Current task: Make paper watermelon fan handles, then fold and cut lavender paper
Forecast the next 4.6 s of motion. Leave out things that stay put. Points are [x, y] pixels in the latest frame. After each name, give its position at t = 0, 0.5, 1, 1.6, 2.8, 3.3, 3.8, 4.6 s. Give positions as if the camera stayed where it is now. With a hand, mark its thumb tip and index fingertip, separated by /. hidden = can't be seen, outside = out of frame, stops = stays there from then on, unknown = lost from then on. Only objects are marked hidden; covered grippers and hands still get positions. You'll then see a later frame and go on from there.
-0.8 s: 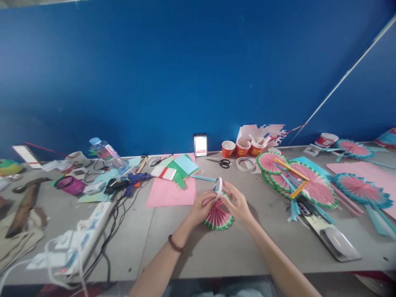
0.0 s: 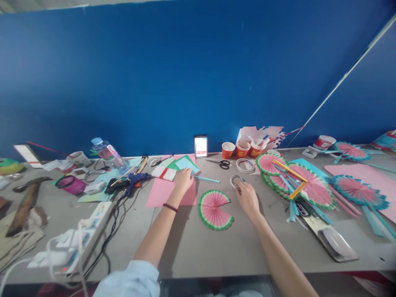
light blue paper sheet: [188, 165] [197, 165] [215, 190] [206, 219] [212, 211] [213, 213] [213, 215] [212, 216]
left hand: [191, 176]/[193, 174] [191, 168]/[192, 164] [205, 189]/[205, 194] [202, 198]/[214, 208] [217, 200]/[221, 205] [219, 201]/[221, 202] [215, 199]/[216, 199] [213, 198]/[211, 200]
right hand: [237, 188]/[233, 183] [225, 191]/[225, 183] [227, 190]/[226, 190] [221, 208]/[214, 209] [218, 194]/[219, 197] [219, 195]/[219, 197] [216, 197]/[219, 203] [216, 198]/[218, 204]

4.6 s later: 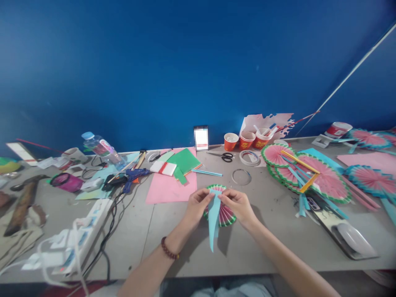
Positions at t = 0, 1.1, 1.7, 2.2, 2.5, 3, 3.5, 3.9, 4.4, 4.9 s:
light blue paper sheet: [214, 215] [217, 217] [218, 217] [218, 225] [221, 215] [223, 198] [224, 197] [224, 197] [226, 194] [228, 194]
left hand: [215, 194]/[213, 196] [213, 194]/[209, 202] [214, 193]/[212, 203] [221, 200]/[217, 211] [225, 204]/[220, 208] [221, 201]/[219, 197] [221, 202]/[219, 197] [220, 201]/[215, 203] [218, 198]/[216, 200] [220, 204]/[221, 191]
right hand: [218, 195]/[221, 201] [218, 195]/[219, 201] [220, 193]/[222, 199] [219, 195]/[220, 201] [226, 187]/[228, 193] [237, 179]/[235, 184] [237, 179]/[235, 183] [238, 179]/[236, 182] [240, 178]/[238, 182] [242, 176]/[241, 179]

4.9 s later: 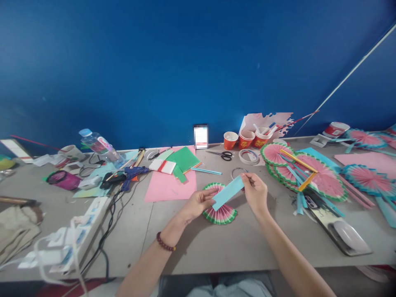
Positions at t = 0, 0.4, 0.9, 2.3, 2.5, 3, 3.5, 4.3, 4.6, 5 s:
light blue paper sheet: [228, 192] [224, 201] [222, 192] [216, 198] [216, 200] [215, 202] [219, 220] [224, 203] [227, 198] [231, 197]
left hand: [219, 201]/[220, 189] [220, 199]/[224, 204] [218, 194]/[219, 200] [215, 192]/[205, 203] [214, 191]/[205, 204] [208, 186]/[202, 199] [220, 197]/[211, 209] [223, 200]/[217, 208] [222, 198]/[214, 205] [224, 204]/[217, 207]
right hand: [242, 174]/[241, 178] [235, 178]/[234, 181] [238, 176]/[232, 180] [219, 190]/[219, 197] [218, 192]/[219, 200] [215, 194]/[218, 202] [217, 193]/[211, 196] [232, 181]/[228, 182] [237, 177]/[234, 178] [239, 177]/[236, 177]

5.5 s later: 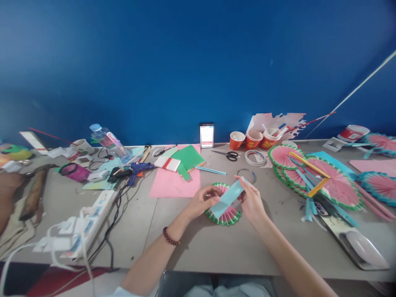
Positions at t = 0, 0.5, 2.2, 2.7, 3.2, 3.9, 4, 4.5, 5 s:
light blue paper sheet: [227, 199] [220, 187] hidden hidden [222, 206] [215, 183] [215, 181] [210, 183] [214, 176]
left hand: [221, 198]/[222, 197] [211, 185]/[208, 185] unknown

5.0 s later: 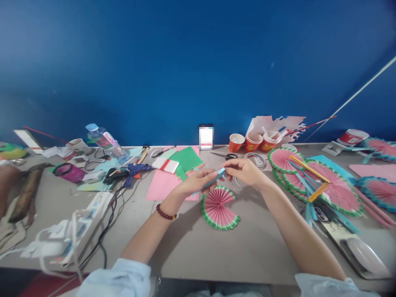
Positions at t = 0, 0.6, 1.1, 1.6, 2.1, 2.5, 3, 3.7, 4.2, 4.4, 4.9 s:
light blue paper sheet: [213, 179] [215, 171] [216, 169] [215, 170] [216, 170] [213, 177] [213, 177] [212, 179] [220, 171] stops
left hand: [220, 172]/[222, 182] [219, 169]/[219, 177] [219, 168]/[217, 177] [219, 169]/[217, 178] [220, 171]/[220, 180] [218, 171]/[216, 169] [218, 170]/[216, 169] [220, 169]/[218, 171] [226, 174]/[224, 178] stops
right hand: [224, 169]/[218, 169] [219, 168]/[219, 168] [221, 168]/[218, 168] [220, 169]/[218, 169] [221, 168]/[220, 170] [221, 170]/[220, 172] [220, 170]/[219, 173] [221, 172]/[219, 178] [225, 166]/[223, 168] stops

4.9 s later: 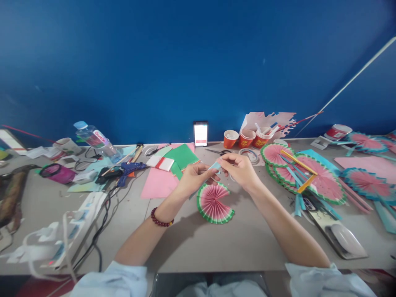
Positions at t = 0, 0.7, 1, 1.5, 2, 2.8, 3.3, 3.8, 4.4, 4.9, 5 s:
light blue paper sheet: [214, 168] [218, 166] [218, 167] [222, 164] [222, 165] [225, 162] [228, 159] [228, 158] [229, 158] [221, 161] [220, 162]
left hand: [218, 169]/[218, 174] [219, 169]/[221, 175] [221, 171]/[223, 174] [219, 173]/[222, 176] [220, 173]/[222, 179] [220, 171]/[220, 178] [220, 172]/[220, 176] [219, 172]/[219, 175] [218, 168]/[220, 174] [212, 171]/[217, 171] [211, 172]/[216, 172]
right hand: [217, 160]/[217, 164] [216, 164]/[219, 169] [217, 162]/[219, 167] [224, 157]/[227, 162] [224, 157]/[227, 162] [213, 168]/[215, 169] [224, 157]/[225, 160] [221, 162]/[219, 163] [215, 164]/[216, 167] [220, 158]/[221, 159] [221, 157]/[223, 158]

